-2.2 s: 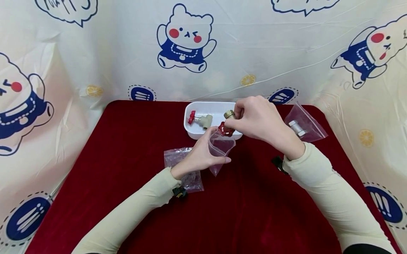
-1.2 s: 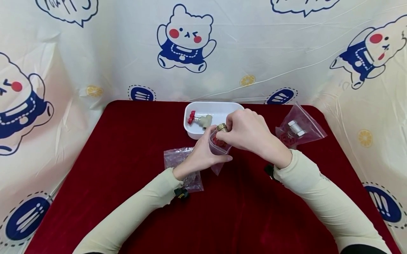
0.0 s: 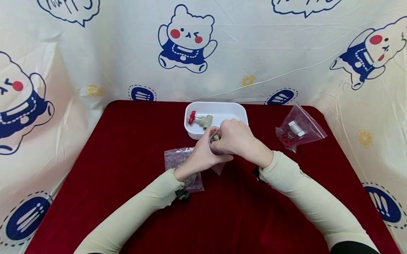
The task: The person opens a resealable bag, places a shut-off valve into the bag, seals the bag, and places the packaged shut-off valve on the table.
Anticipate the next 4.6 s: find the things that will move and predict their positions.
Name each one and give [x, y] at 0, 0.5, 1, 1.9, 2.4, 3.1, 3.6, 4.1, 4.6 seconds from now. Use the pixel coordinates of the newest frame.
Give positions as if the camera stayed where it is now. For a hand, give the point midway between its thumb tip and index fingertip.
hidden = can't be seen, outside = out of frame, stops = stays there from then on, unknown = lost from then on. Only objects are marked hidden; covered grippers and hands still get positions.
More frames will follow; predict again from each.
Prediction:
brass shut-off valve with red handwheel: [216, 138] [214, 141] [213, 143] [214, 149] [214, 152] [217, 154] [216, 156] [217, 157] [223, 162]
clear resealable plastic bag: [218, 154] [219, 164] [218, 165] [218, 167] [216, 158] [217, 156] [217, 157] [219, 156] [224, 158]
left hand: [221, 143] [219, 143] [217, 144] [215, 147] [218, 147] [208, 139] [208, 142] [206, 139] [203, 148]
right hand: [217, 140] [214, 144] [212, 146] [211, 150] [212, 147] [218, 165] [216, 168] [227, 159] [239, 152]

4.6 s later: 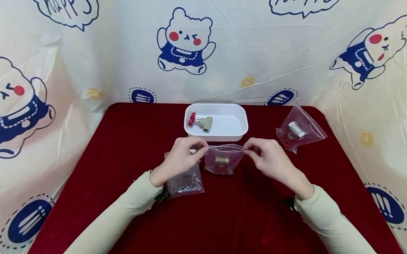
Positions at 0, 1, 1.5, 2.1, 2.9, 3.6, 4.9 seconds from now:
left hand: [202, 150] [203, 153] [206, 153] [206, 153] [203, 152] [203, 151] [212, 151]
right hand: [238, 154] [221, 152] [210, 154] [212, 153] [216, 152] [219, 152] [228, 153]

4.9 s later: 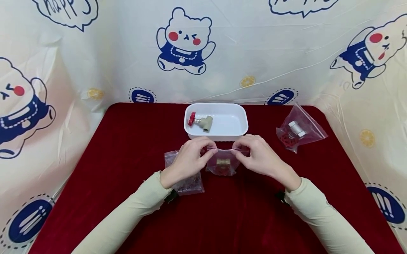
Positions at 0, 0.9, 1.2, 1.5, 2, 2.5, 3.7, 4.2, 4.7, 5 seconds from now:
brass shut-off valve with red handwheel: [223, 164] [223, 164] [223, 164] [223, 164] [223, 164] [223, 163] [224, 163] [228, 161] [236, 156] [239, 154]
clear resealable plastic bag: [223, 161] [224, 160] [223, 161] [223, 161] [223, 161] [222, 162] [223, 162] [228, 158] [236, 153] [241, 150]
right hand: [227, 153] [236, 153] [234, 153] [227, 152] [227, 153] [219, 152] [221, 152] [226, 149] [235, 144] [240, 141]

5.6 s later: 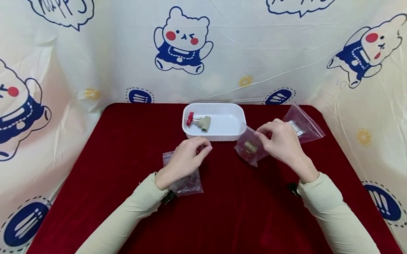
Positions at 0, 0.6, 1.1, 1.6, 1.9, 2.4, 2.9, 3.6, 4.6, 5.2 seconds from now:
brass shut-off valve with red handwheel: [249, 149] [263, 142] [270, 138] [273, 138] stops
clear resealable plastic bag: [251, 146] [264, 138] [272, 134] [276, 134] stops
left hand: [205, 149] [205, 149] [204, 148] [204, 148] [203, 148] [202, 148] [199, 145] [190, 139] [182, 148] [159, 167]
right hand: [251, 134] [266, 127] [275, 123] [279, 122] [279, 123] [282, 121] [280, 118] [247, 138] [224, 152] [211, 157]

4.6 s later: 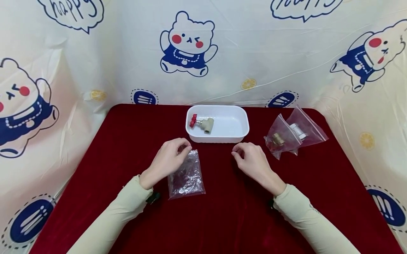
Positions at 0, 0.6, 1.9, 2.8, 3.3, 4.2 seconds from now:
clear resealable plastic bag: [185, 174] [185, 174] [195, 172] [203, 171] [205, 168] [213, 170]
left hand: [185, 149] [162, 167] [169, 179] [178, 179] [183, 177] [194, 178]
right hand: [227, 153] [215, 158] [202, 178] [212, 176] [215, 176] [224, 177]

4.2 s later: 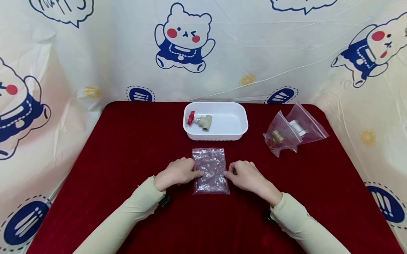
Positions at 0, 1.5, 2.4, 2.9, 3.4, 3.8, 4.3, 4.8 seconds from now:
clear resealable plastic bag: [211, 171] [216, 178] [219, 166] [218, 165] stops
left hand: [191, 177] [197, 180] [212, 152] [213, 155] [213, 157] [211, 158] stops
right hand: [222, 176] [220, 159] [223, 151] [214, 157] [216, 158] [215, 158] [215, 163] [214, 161]

